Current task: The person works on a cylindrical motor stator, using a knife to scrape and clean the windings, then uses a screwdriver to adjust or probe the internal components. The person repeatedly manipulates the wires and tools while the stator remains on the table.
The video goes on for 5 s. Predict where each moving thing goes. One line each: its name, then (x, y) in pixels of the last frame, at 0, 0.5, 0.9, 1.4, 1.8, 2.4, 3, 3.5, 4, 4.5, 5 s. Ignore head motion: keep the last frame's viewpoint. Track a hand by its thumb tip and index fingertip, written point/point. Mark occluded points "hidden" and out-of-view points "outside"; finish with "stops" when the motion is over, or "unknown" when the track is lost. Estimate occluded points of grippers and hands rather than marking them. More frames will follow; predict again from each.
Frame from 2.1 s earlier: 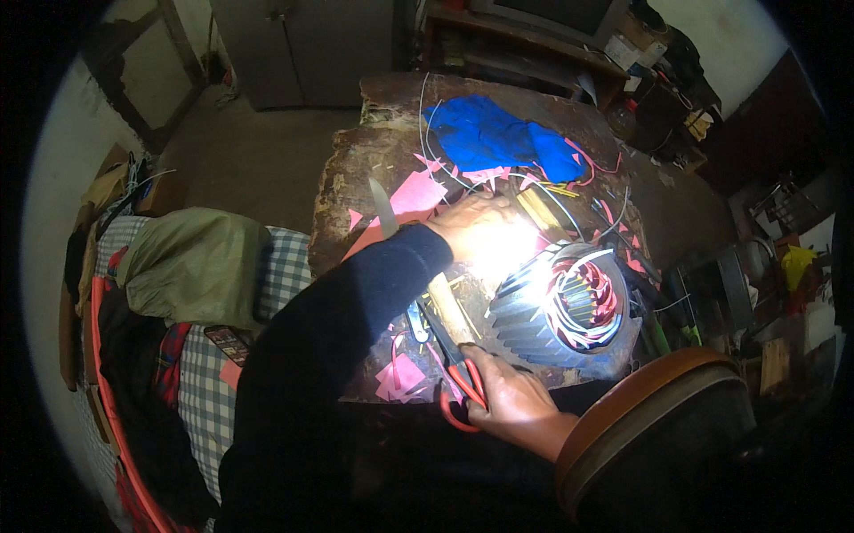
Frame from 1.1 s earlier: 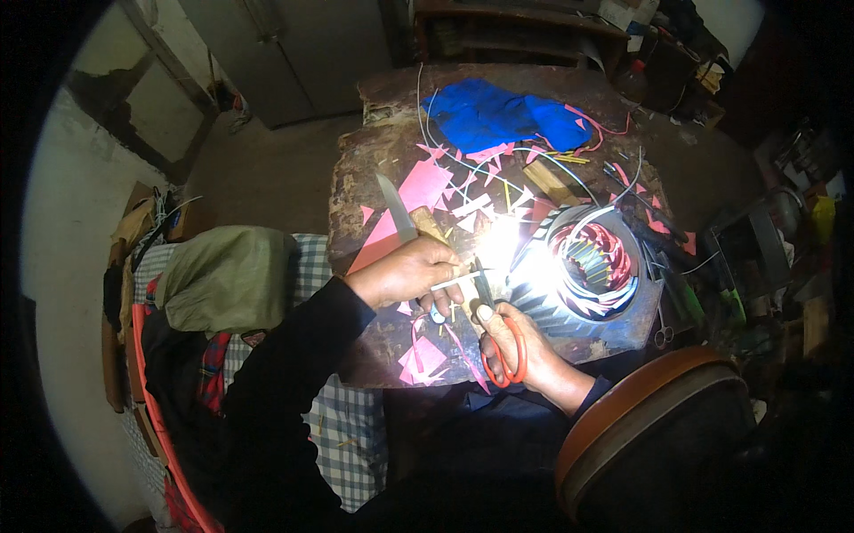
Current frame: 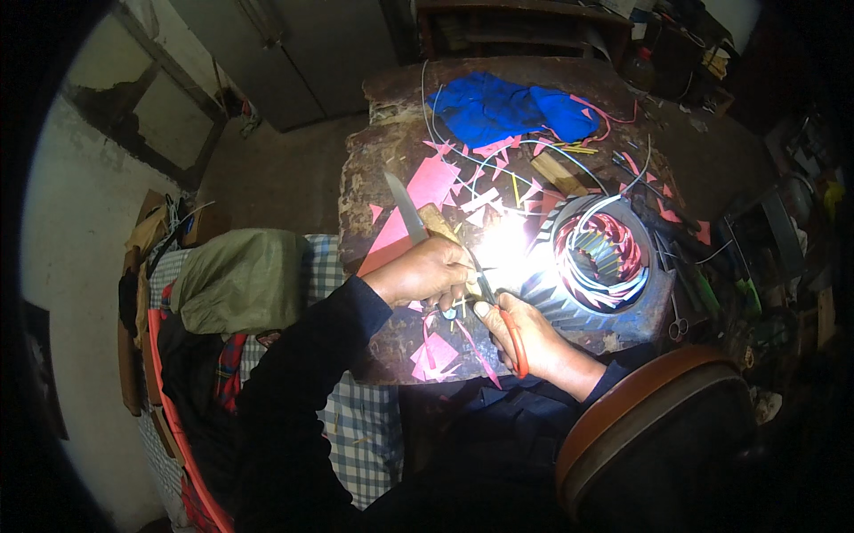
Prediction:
red-handled scissors: (500, 313) (449, 299) (489, 306) stops
short white insulating sleeve: (468, 270) (427, 266) (501, 320) (694, 214) (680, 199) (675, 199) hidden hidden hidden hidden hidden
left hand: (473, 272)/(470, 283) (430, 237)/(445, 231) (495, 312)/(497, 301) (604, 211)/(604, 180) (616, 207)/(616, 190) (618, 210)/(621, 197) (599, 219)/(600, 203) (602, 226)/(600, 210) (590, 233)/(585, 226) (578, 240)/(575, 231) (589, 235)/(589, 212)
right hand: (473, 305)/(492, 323) (475, 320)/(480, 287) (502, 346)/(500, 320) (670, 218)/(674, 205) (660, 201)/(659, 194) (661, 206)/(657, 194) (641, 208)/(631, 202) (624, 217)/(617, 216) (607, 222)/(606, 225) (619, 221)/(613, 217) (651, 213)/(634, 203)

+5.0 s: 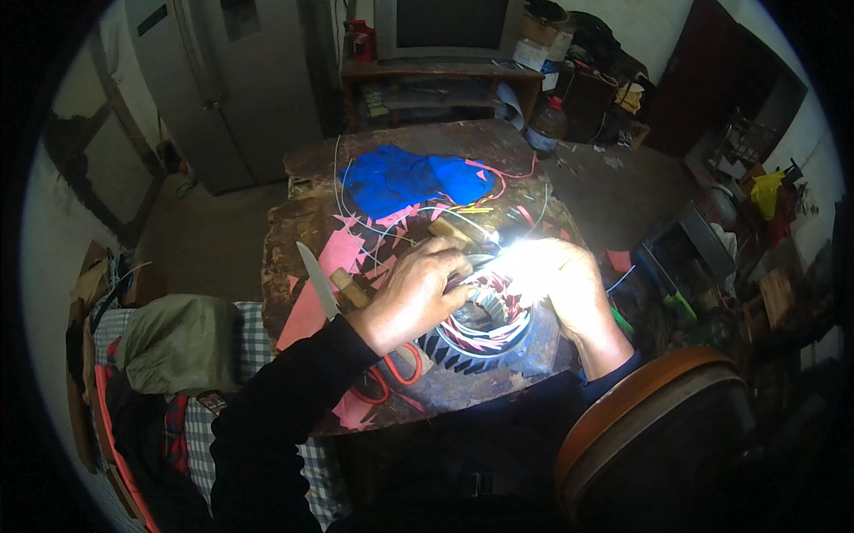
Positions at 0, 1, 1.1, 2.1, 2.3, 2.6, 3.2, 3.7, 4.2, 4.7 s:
short white insulating sleeve: hidden hidden hidden hidden hidden hidden (473, 247) (489, 268) stops
long steel forceps: hidden hidden hidden (572, 332) (572, 332) (567, 323) (586, 310) (587, 323) (586, 313) (586, 323)
left hand: (472, 288)/(470, 267) (505, 263)/(509, 255) (507, 266)/(508, 261) (481, 234)/(495, 231) (490, 232)/(500, 228) (501, 235)/(499, 243) (482, 214)/(484, 223) (431, 209)/(438, 205) (317, 280)/(322, 270) (309, 325)/(313, 317)
right hand: (527, 260)/(511, 254) (564, 367)/(559, 353) (585, 349)/(582, 338) (598, 354)/(604, 346) (592, 354)/(601, 344) (583, 350)/(594, 338) (603, 335)/(608, 330) (613, 357)/(621, 336) (615, 367)/(626, 348) (615, 371)/(626, 355)

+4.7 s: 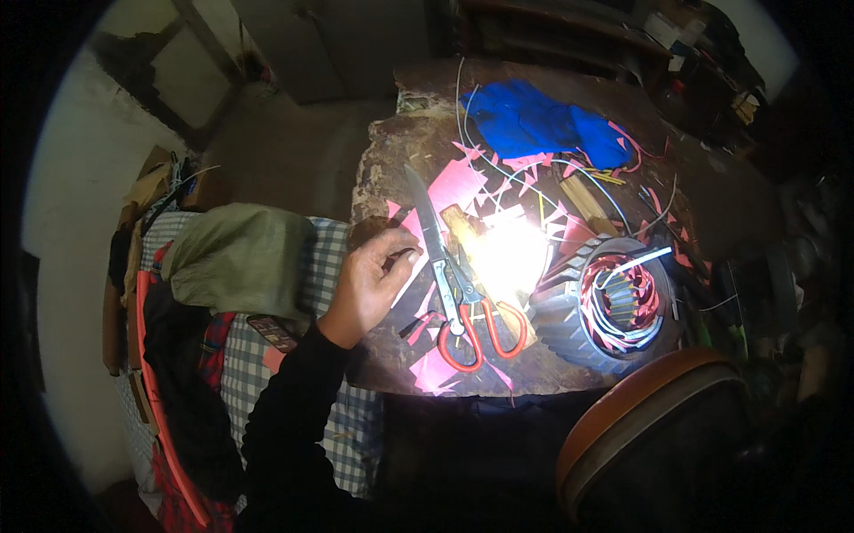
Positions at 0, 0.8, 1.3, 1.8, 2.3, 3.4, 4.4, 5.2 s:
cylindrical motor stator with copper windings: (611, 304) (611, 304) (611, 304) (601, 290) (593, 292) (594, 293) (601, 288) (592, 290)
green-handled pliers: (706, 319) (706, 319) (706, 319) (686, 310) (682, 313) (679, 308) (692, 309) (692, 309)
long steel forceps: (672, 319) (669, 339) (663, 319) (663, 319) (663, 319) (663, 319) (656, 293) (664, 304)
long flat bamboo stick: (587, 207) (587, 207) (587, 207) (587, 207) (587, 207) (587, 207) (613, 250) (610, 251)
left hand: (411, 256)/(417, 247) (436, 280)/(445, 253) (598, 256)/(557, 191) (576, 263)/(555, 203) (587, 258)/(551, 215) (570, 268)/(548, 204) (586, 256)/(572, 221) (569, 258)/(547, 207)
right hand: (675, 374)/(688, 362) (662, 376)/(672, 367) (675, 349)/(689, 338) (674, 338)/(690, 315) (666, 341)/(687, 310) (665, 332)/(687, 302) (654, 333)/(661, 313) (663, 297)/(670, 286)

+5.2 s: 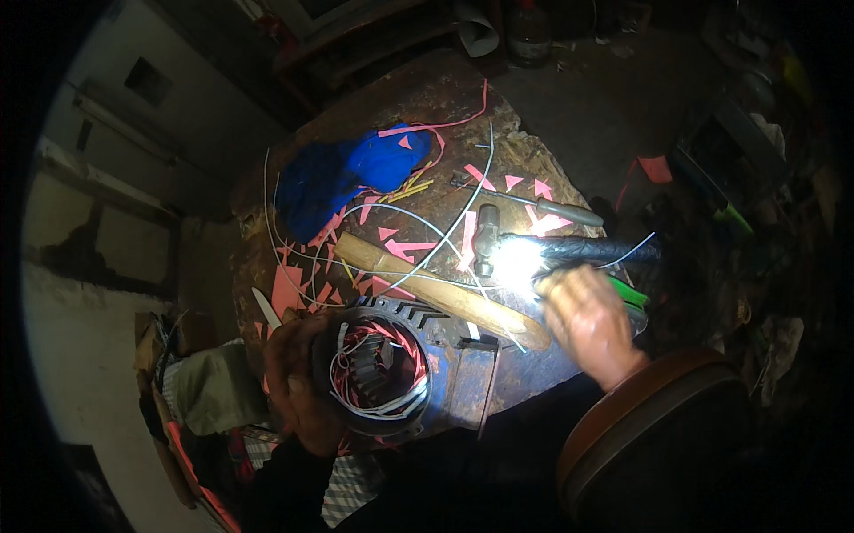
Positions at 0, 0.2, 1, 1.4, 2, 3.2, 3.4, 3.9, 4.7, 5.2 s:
cylindrical motor stator with copper windings: (380, 368) (382, 368) (382, 369) (382, 378) (363, 404) stops
hammer with black taped handle: (547, 249) (543, 247) (529, 213) (520, 228) stops
flat steel scraper blade: hidden hidden hidden hidden hidden hidden hidden hidden (552, 319) (508, 310)
left hand: (288, 374)/(294, 318) (290, 380)/(294, 320) (311, 360)/(318, 323) (299, 358)/(304, 307) (229, 376)/(224, 342) (269, 401)/(250, 353) (272, 400)/(246, 351) (289, 386)/(250, 332) (382, 320)/(385, 309) (412, 326)/(412, 323)
right hand: (547, 301)/(548, 284) (545, 264)/(543, 234) (519, 216)/(518, 184) (558, 254)/(556, 220) (583, 383)/(587, 360) (539, 383)/(530, 364) (541, 386)/(530, 372) (566, 402)/(555, 395) (494, 328)/(492, 307) (441, 318)/(445, 308)

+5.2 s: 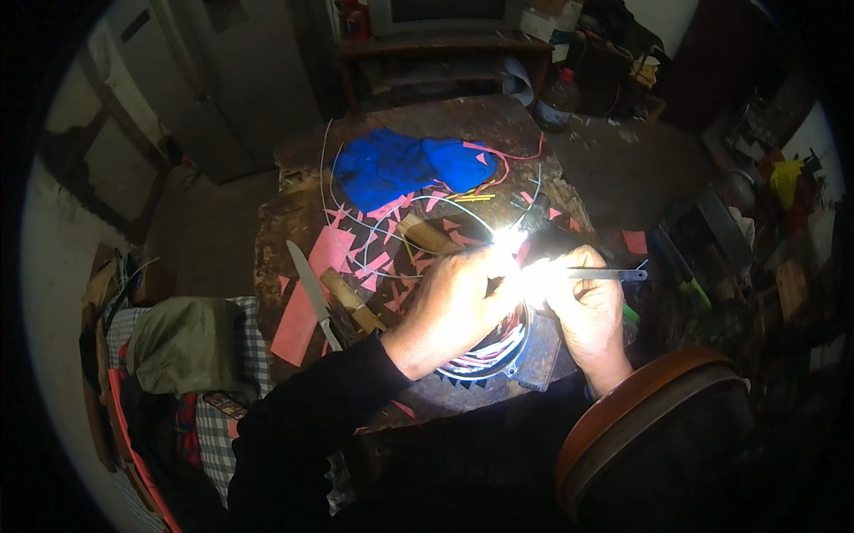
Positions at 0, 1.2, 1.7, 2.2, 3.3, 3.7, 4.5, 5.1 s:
flat steel scraper blade: (594, 274) (594, 272) (576, 273) (581, 256) (601, 264) (587, 280) (585, 261) (594, 253)
right hand: (543, 278)/(545, 272) (547, 267)/(550, 268) (531, 278)/(533, 275) (537, 267)/(544, 261) (547, 269)/(546, 273) (539, 295)/(538, 283) (542, 279)/(542, 268) (558, 256)/(552, 250)

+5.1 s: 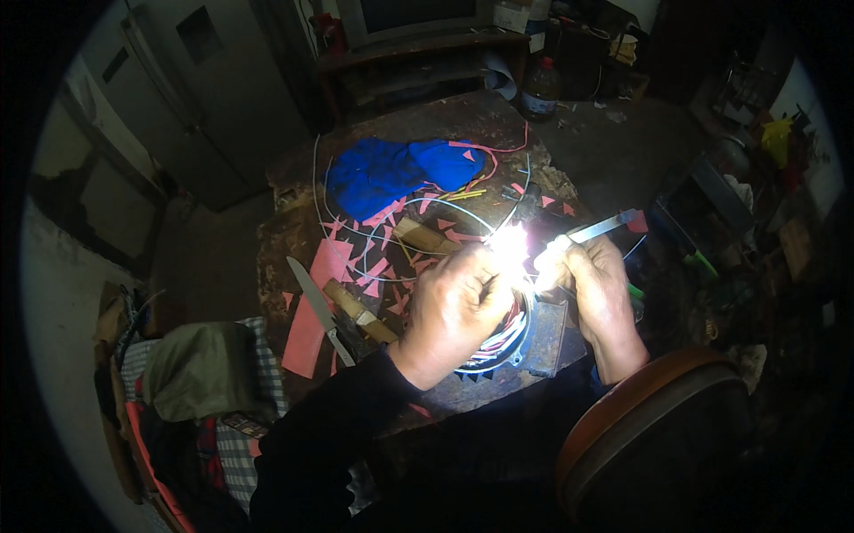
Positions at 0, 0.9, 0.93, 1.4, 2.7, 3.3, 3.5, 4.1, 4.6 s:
flat steel scraper blade: (587, 233) (598, 230) (601, 232) (584, 254) (595, 238) (559, 248) (559, 251) (586, 249) (567, 258)
left hand: (506, 277)/(504, 277) (497, 292)/(495, 291) (496, 294)/(496, 292) (500, 303)/(501, 293) (507, 311)/(500, 309) (507, 317)/(501, 314) (506, 316)/(503, 312) (500, 302)/(498, 307) (495, 290)/(490, 286)
right hand: (551, 241)/(545, 235) (566, 260)/(565, 249) (567, 261)/(566, 251) (547, 271)/(537, 273) (547, 265)/(542, 266) (532, 281)/(533, 272) (530, 284)/(529, 275) (547, 273)/(545, 267) (521, 287)/(526, 275)

